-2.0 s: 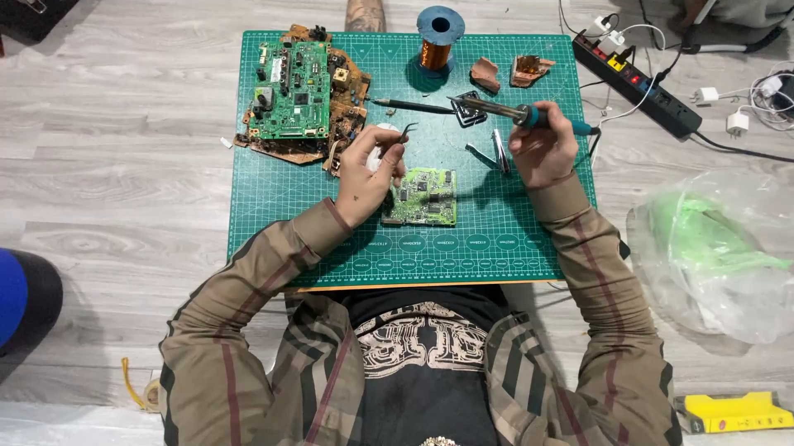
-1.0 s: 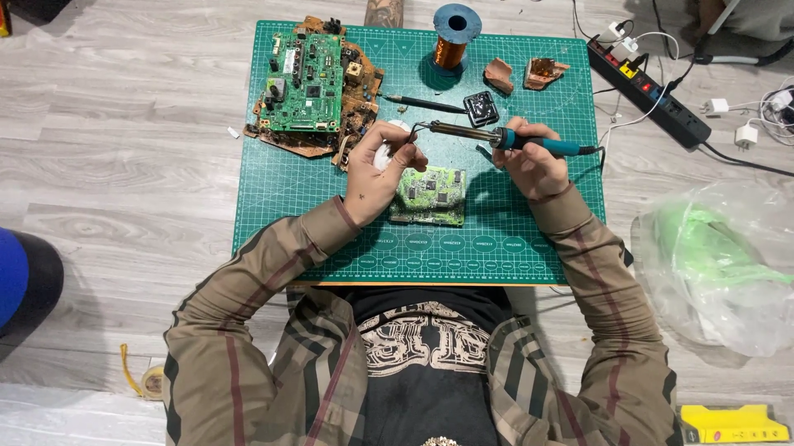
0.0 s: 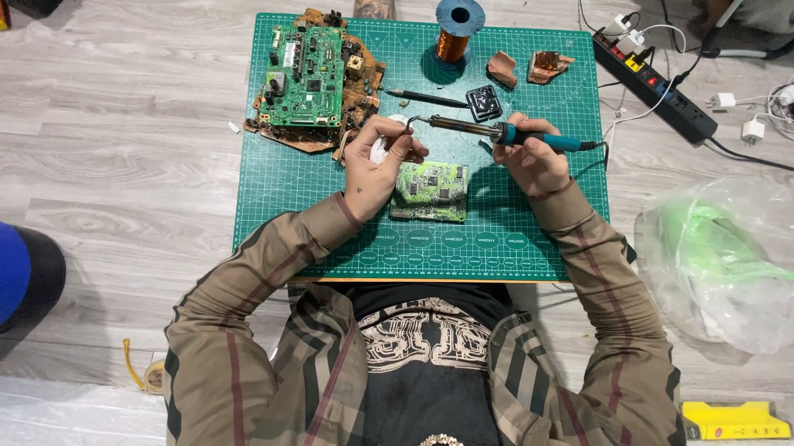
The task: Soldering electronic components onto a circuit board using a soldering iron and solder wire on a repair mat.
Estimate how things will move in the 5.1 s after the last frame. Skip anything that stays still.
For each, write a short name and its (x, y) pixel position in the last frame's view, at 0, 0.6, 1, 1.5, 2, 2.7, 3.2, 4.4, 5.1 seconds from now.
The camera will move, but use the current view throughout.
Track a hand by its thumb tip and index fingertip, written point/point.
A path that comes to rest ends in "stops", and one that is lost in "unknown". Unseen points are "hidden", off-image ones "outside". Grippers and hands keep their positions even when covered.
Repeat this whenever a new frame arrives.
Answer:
right hand: (529, 141)/(522, 123) (531, 140)/(525, 123) (537, 138)/(530, 120) (536, 137)/(523, 120) (539, 134)/(519, 120) (546, 126)/(526, 118) (544, 127)/(525, 118) (533, 133)/(518, 122) (539, 128)/(524, 119)

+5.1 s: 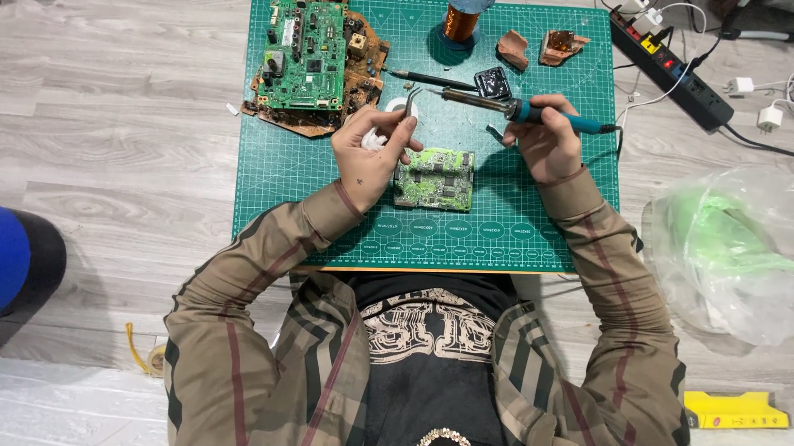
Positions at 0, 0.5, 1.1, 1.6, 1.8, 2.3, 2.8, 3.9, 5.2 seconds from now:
teal-handled soldering iron: (516, 110) (537, 99) (598, 82) (588, 86) (590, 88) (591, 89) (632, 80) (620, 78) (622, 84)
right hand: (551, 111)/(536, 101) (574, 103)/(561, 93) (627, 81)/(610, 76) (622, 84)/(602, 81) (626, 83)/(604, 83) (623, 84)/(607, 85) (651, 84)/(643, 77) stops

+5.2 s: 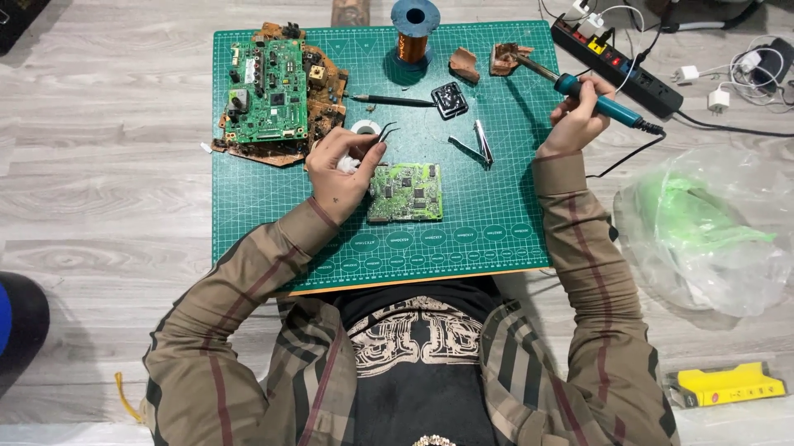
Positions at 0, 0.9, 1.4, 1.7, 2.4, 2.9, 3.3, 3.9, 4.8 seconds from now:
teal-handled soldering iron: (572, 87) (566, 87) (539, 90) (529, 111) (509, 122) (497, 124) (473, 132) (457, 142) (456, 141)
curved metal tweezers: (380, 138) (380, 139) (381, 145) (392, 154) (383, 152) (362, 121) (345, 114) hidden hidden
left hand: (382, 146)/(377, 141) (383, 149)/(377, 142) (387, 150)/(381, 142) (396, 158)/(392, 150) (380, 149)/(379, 147) (361, 128)/(354, 124) (341, 121)/(342, 112) (329, 124)/(335, 114) (339, 123)/(338, 116)
right hand: (593, 84)/(586, 80) (585, 85)/(578, 80) (579, 75)/(546, 80) (563, 79)/(539, 99) (535, 91)/(517, 110) (521, 103)/(506, 114) (488, 132)/(474, 122) (467, 148)/(458, 132) (467, 147)/(456, 130)

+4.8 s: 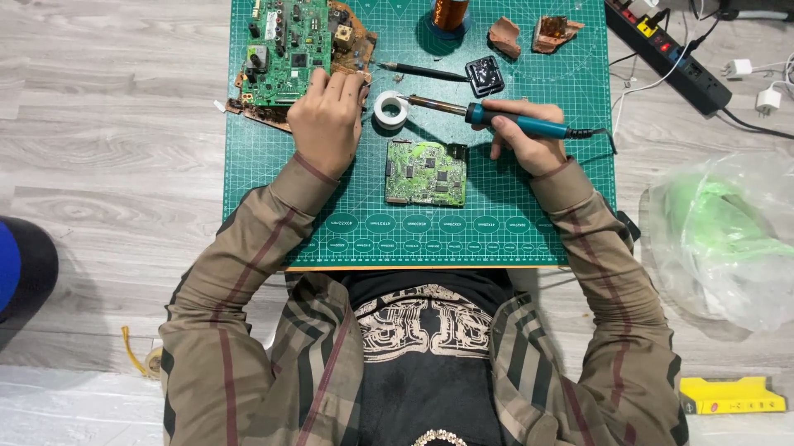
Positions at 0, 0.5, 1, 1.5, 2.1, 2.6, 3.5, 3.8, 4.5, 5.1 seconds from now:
teal-handled soldering iron: (483, 115) (529, 93) (540, 97) (535, 109) (566, 76) (565, 94) (528, 115) stops
curved metal tweezers: hidden hidden (406, 129) (417, 142) (409, 129) (410, 135) (419, 148) stops
left hand: (357, 85)/(357, 77) (386, 93)/(379, 87) (406, 125)/(406, 117) (409, 134)/(410, 132) (406, 126)/(405, 120) (406, 132)/(407, 126) (412, 139)/(412, 140) stops
right hand: (494, 123)/(484, 103) (573, 72)/(543, 80) (586, 72)/(557, 85) (571, 73)/(557, 92) (587, 78)/(587, 73) (590, 72)/(591, 97) (535, 91)/(548, 105) stops

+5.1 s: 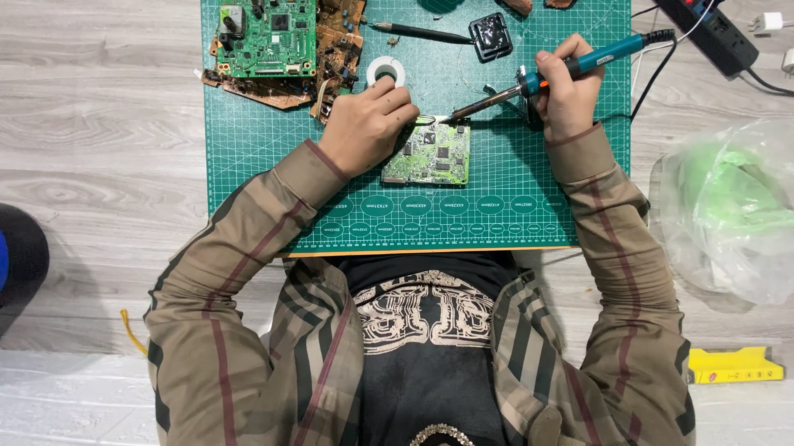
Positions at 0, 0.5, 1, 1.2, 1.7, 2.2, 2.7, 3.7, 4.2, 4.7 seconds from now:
teal-handled soldering iron: (535, 82) (535, 81) (539, 78) (539, 78) (533, 81) (532, 81) (534, 81) (566, 43) (588, 20) (583, 10)
curved metal tweezers: (417, 120) (416, 121) (417, 120) (417, 121) (417, 121) (417, 121) (416, 120) (413, 92) (407, 93) (401, 87)
left hand: (407, 111)/(409, 112) (409, 110)/(409, 112) (413, 110)/(410, 111) (412, 109)/(410, 113) (411, 110)/(410, 111) (412, 110)/(409, 112) (411, 108)/(410, 110) (407, 98)/(410, 84) (407, 92)/(409, 86) (403, 88)/(405, 81)
right hand: (544, 54)/(556, 69) (545, 54)/(558, 69) (548, 51)/(560, 66) (547, 51)/(558, 66) (542, 53)/(556, 69) (540, 53)/(554, 69) (543, 52)/(555, 67) (597, 24)/(596, 37) (621, 15)/(609, 22) (612, 10)/(604, 1)

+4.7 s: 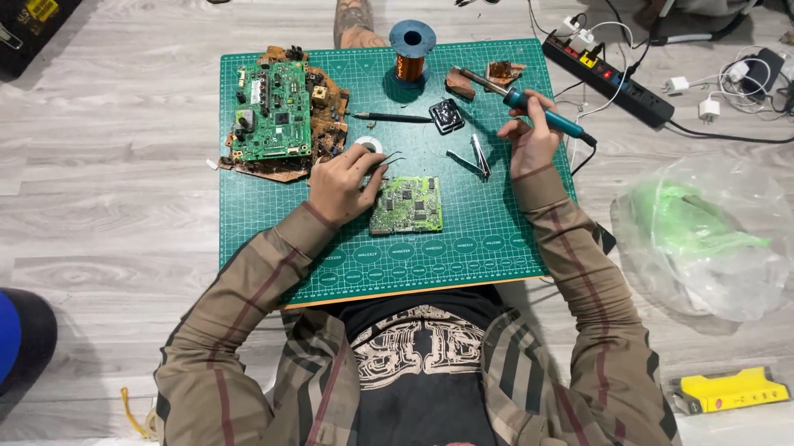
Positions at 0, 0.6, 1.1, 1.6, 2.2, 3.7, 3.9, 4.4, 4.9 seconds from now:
teal-handled soldering iron: (516, 99) (513, 102) (518, 101) (521, 101) (518, 102) (521, 104) (518, 117) (499, 136) (501, 134)
curved metal tweezers: (382, 162) (381, 170) (382, 162) (384, 160) (388, 164) (392, 175) (393, 179) stops
right hand: (537, 98)/(530, 92) (539, 102)/(529, 92) (542, 103)/(531, 94) (544, 105)/(535, 94) (540, 104)/(530, 92) (546, 106)/(535, 97) (549, 106)/(532, 110) (520, 115)/(511, 123) (527, 113)/(513, 123)

